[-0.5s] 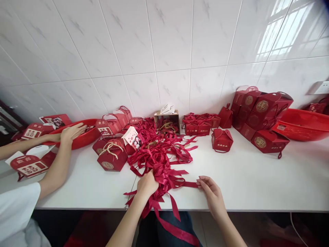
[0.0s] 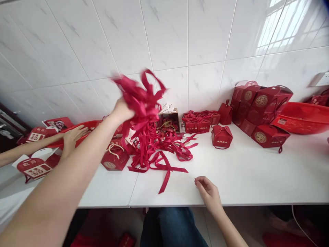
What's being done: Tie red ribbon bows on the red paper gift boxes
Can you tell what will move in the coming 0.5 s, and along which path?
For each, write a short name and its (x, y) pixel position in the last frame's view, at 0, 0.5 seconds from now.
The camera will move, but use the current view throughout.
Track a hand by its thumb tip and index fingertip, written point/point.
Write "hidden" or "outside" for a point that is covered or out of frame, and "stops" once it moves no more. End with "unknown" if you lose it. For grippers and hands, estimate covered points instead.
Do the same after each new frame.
bunch of red satin ribbons: (141, 102) (156, 172)
left hand: (125, 86)/(129, 89) (151, 155)/(150, 150)

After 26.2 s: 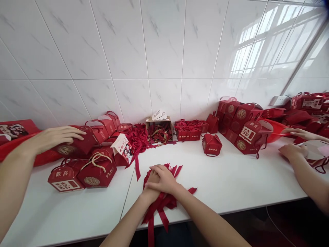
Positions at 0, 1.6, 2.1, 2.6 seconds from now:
bunch of red satin ribbons: (162, 189) (164, 184) (145, 147) (131, 118)
left hand: (163, 174)/(165, 171) (175, 199)/(158, 181) unknown

